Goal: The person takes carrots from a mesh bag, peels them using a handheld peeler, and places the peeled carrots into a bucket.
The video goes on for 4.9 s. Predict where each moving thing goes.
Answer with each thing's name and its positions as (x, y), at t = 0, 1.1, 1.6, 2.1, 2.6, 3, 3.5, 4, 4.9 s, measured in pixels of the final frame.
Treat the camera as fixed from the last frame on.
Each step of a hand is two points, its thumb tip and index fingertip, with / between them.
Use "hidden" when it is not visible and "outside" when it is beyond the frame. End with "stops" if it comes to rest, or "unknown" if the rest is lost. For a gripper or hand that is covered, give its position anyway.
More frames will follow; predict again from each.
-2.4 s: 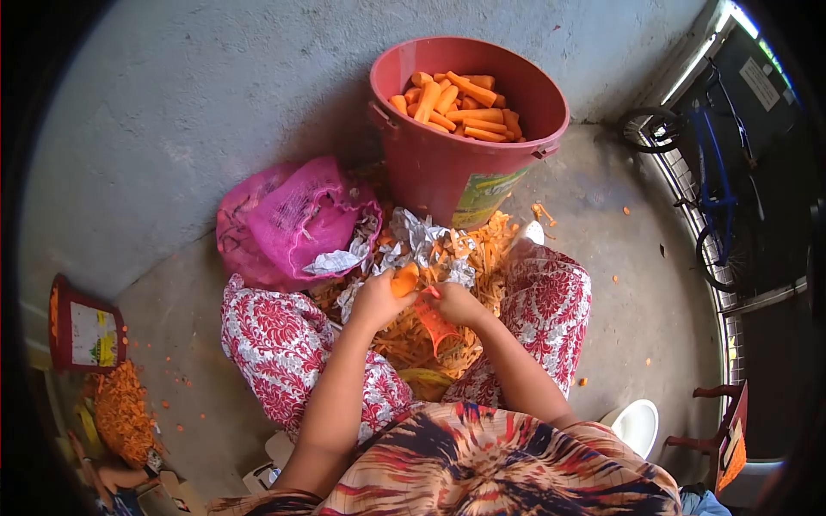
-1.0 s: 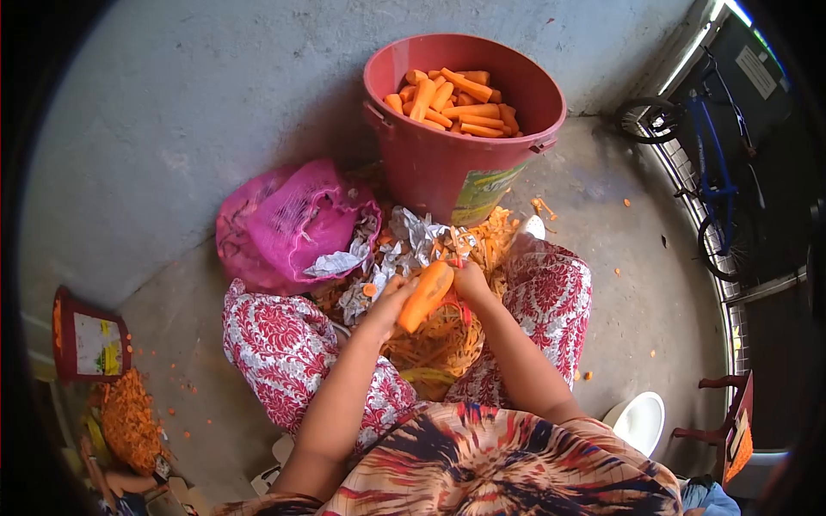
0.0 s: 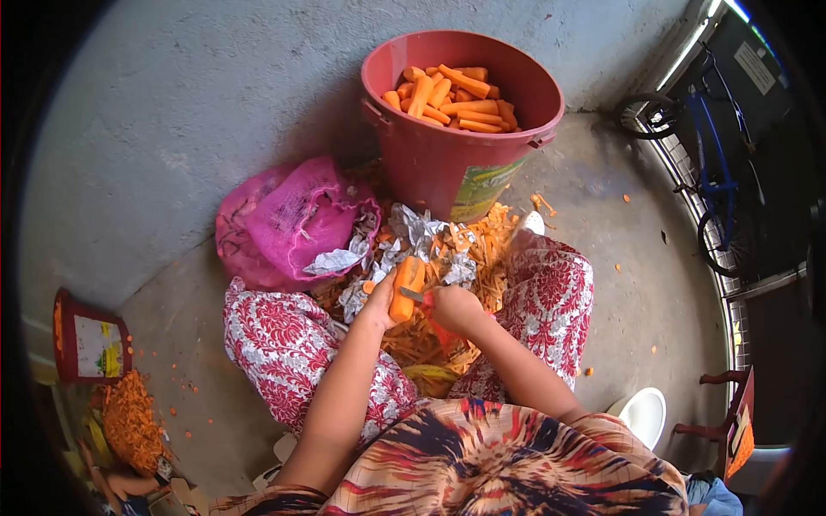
thick peeled carrot: (407, 289) (404, 295) (393, 291) (402, 289) (420, 307) (402, 294) (408, 303) (423, 316) (419, 317)
orange plastic peeler: (441, 328) (457, 285) (445, 289) (440, 308) (456, 304) (454, 287) (460, 256) (484, 250) (434, 274)
small red-handled knife: (419, 298) (460, 256) (443, 262) (425, 280) (443, 268) (455, 259) (481, 239) (510, 237) (458, 252)
left hand: (399, 262)/(419, 266) (400, 266)/(409, 272) (389, 264)/(401, 269) (415, 285)/(413, 273) (429, 316)/(433, 287) (416, 290)/(409, 269) (426, 301)/(419, 280) (437, 327)/(442, 299) (416, 276)/(437, 289)
right hand: (433, 307)/(438, 303) (458, 270)/(462, 270) (447, 270)/(453, 269) (437, 289)/(439, 285) (453, 281)/(460, 286) (457, 268)/(462, 271) (476, 233)/(470, 244) (505, 232)/(495, 232) (448, 248)/(452, 261)

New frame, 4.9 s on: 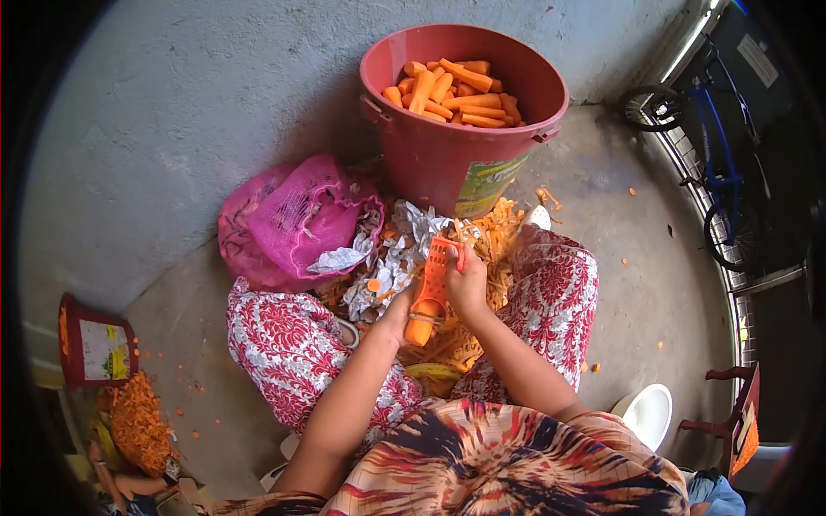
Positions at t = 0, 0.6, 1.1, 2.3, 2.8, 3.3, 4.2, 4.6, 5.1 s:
thick peeled carrot: (422, 319) (424, 308) (418, 286) (416, 285) (421, 290) (424, 283) (445, 297) (432, 297) (431, 289)
orange plastic peeler: (436, 275) (481, 249) (462, 280) (442, 321) (446, 324) (431, 339) (447, 257) (475, 252) (442, 265)
small red-handled knife: (461, 253) (505, 233) (467, 249) (434, 290) (434, 289) (444, 274) (464, 246) (496, 237) (466, 243)
left hand: (418, 277)/(440, 290) (419, 281)/(435, 286) (433, 302)/(419, 267) (421, 302)/(406, 268) (423, 307)/(415, 279) (438, 303)/(429, 266) (439, 324)/(440, 288) stops
right hand: (451, 249)/(455, 261) (499, 227)/(498, 240) (466, 256)/(468, 263) (436, 303)/(439, 302) (434, 303)/(438, 303) (411, 315)/(410, 314) (453, 254)/(451, 255) (491, 237)/(489, 237) (443, 245)/(456, 246)

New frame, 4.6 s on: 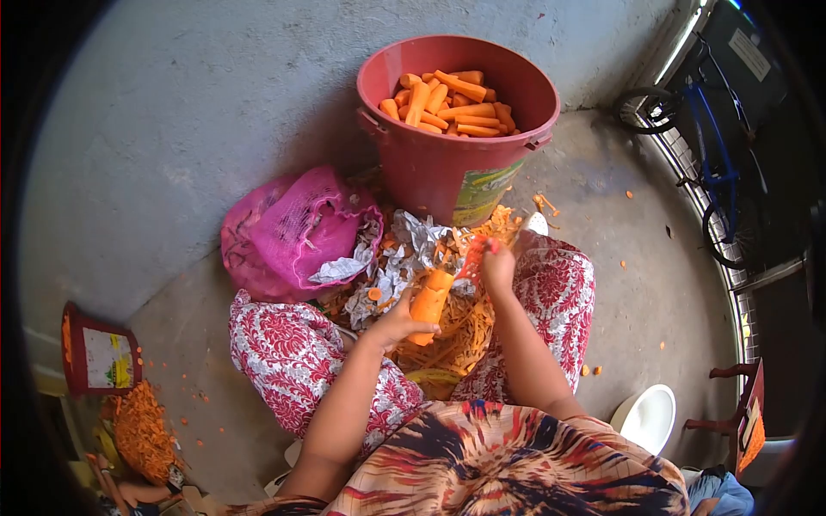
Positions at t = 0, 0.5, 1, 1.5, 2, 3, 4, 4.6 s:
thick peeled carrot: (430, 304) (430, 297) (432, 302) (424, 300) (424, 296) (428, 309) (446, 256) (471, 133)
orange plastic peeler: (472, 259) (438, 273) (446, 266) (467, 244) (489, 239) (490, 243) (447, 315) (435, 319)
small red-handled knife: (493, 244) (462, 250) (473, 245) (492, 233) (512, 229) (516, 232) hidden hidden
left hand: (439, 328)/(431, 295) (439, 326)/(435, 298) (433, 327)/(418, 303) (426, 324)/(412, 302) (426, 324)/(412, 303) (428, 322)/(430, 306) (431, 279)/(431, 246) (314, 235)/(315, 239)
right hand: (488, 244)/(486, 244) (439, 253)/(452, 254) (456, 242)/(468, 249) (475, 231)/(481, 241) (504, 228)/(507, 230) (503, 227)/(504, 234) (437, 299)/(438, 297) (426, 303)/(433, 302)

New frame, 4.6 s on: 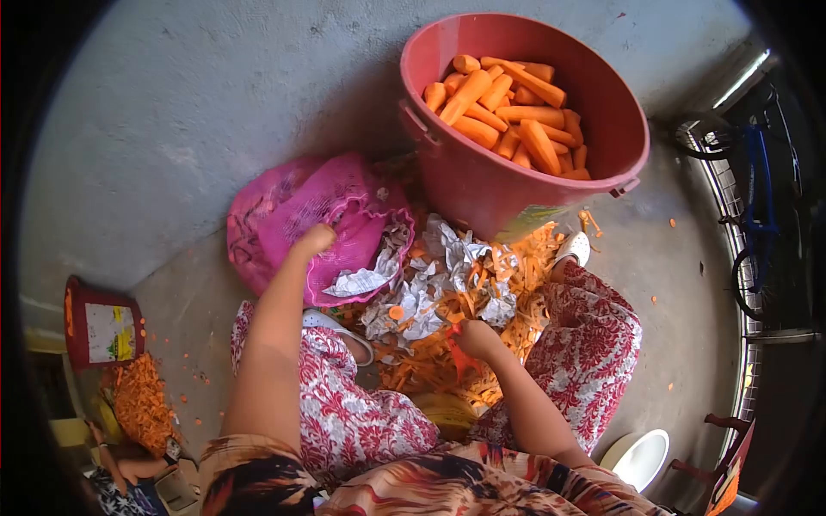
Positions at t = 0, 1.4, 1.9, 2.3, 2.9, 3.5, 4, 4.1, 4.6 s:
tapered carrot with brownish skin: hidden hidden (309, 218) (340, 232) (438, 355) (418, 348) (431, 351) (434, 350) (447, 359)
orange plastic peeler: (462, 355) (435, 337) (442, 339) (456, 352) (525, 330) (499, 343) (447, 375) (448, 374) (451, 359)
small red-handled knife: hidden (432, 318) (437, 317) (453, 321) (569, 303) (519, 316) (460, 337) (461, 338) (484, 329)
pink mesh bag: (318, 228) (325, 234) (322, 224) (316, 231) (321, 249) stops
left hand: (334, 235)/(335, 239) (293, 214)/(287, 215) (289, 204)/(286, 204) (297, 201)/(325, 201) (426, 329)/(452, 331) (411, 335)/(413, 316) (444, 367)/(418, 333) (446, 367)/(418, 332) (455, 380)/(430, 344)
right hand: (455, 336)/(462, 334) (429, 323)/(439, 325) (436, 325)/(446, 325) (450, 334)/(461, 331) (542, 305)/(535, 297) (506, 327)/(509, 323) (457, 357)/(460, 351) (458, 354)/(460, 350) (463, 342)/(465, 344)

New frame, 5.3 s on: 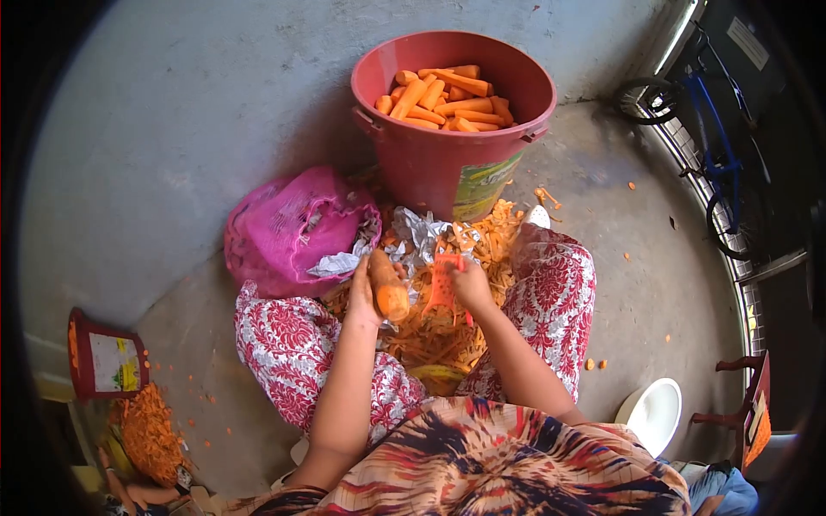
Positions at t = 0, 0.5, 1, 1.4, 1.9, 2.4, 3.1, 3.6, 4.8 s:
tapered carrot with brownish skin: (387, 285) (421, 297) (421, 302) (425, 296) (418, 307) (421, 300) (424, 308) (418, 312) (424, 309)
orange plastic peeler: (443, 284) (457, 254) (427, 277) (494, 224) (420, 280) (475, 228) (471, 231) (420, 284) (428, 278)
small red-handled knife: (460, 259) (491, 232) (454, 253) (522, 214) (446, 253) (507, 213) (496, 222) (445, 261) (460, 248)
left hand: (370, 258)/(386, 259) (408, 274)/(429, 274) (411, 280)/(429, 281) (411, 285)/(432, 291) (408, 279)/(426, 280) (411, 285)/(435, 293) (417, 290)/(438, 300) (411, 282)/(427, 282) (414, 279)/(430, 277)
right hand: (448, 267)/(448, 270) (468, 228)/(467, 229) (431, 255)/(441, 258) (504, 211)/(508, 215) (420, 260)/(432, 263) (485, 211)/(484, 209) (479, 217)/(483, 222) (423, 264)/(432, 265) (434, 252)/(438, 249)

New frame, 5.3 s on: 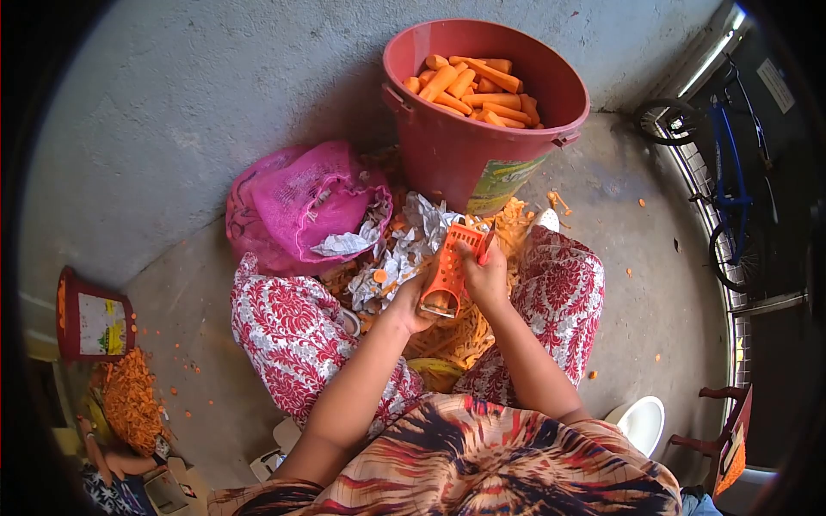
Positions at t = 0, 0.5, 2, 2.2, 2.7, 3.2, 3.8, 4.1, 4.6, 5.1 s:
tapered carrot with brownish skin: (439, 298) (443, 295) (436, 307) (445, 302) (431, 287) (414, 276) (418, 277) (414, 275) (404, 271) (428, 291)
orange plastic peeler: (450, 267) (523, 219) (446, 273) (506, 222) (457, 256) (483, 242) (456, 252) (468, 244) (464, 247) (439, 265)
small red-handled knife: (487, 241) (550, 213) (474, 253) (533, 215) (488, 248) (507, 228) (480, 242) (497, 232) (488, 229) (483, 231)
left hand: (431, 268)/(450, 269) (434, 276)/(455, 288) (430, 267)/(449, 272) (438, 282)/(457, 294) (427, 262)/(447, 263) (409, 255)/(423, 260) (414, 249)/(428, 252) (407, 246)/(419, 248) (395, 252)/(411, 254) (421, 258)/(441, 254)
right hand: (459, 243)/(465, 244) (534, 207)/(531, 208) (452, 250)/(464, 261) (522, 207)/(521, 217) (468, 240)/(471, 235) (490, 226)/(494, 227) (463, 236)/(469, 235) (475, 228)/(477, 227) (469, 230)/(474, 232) (451, 237)/(452, 236)

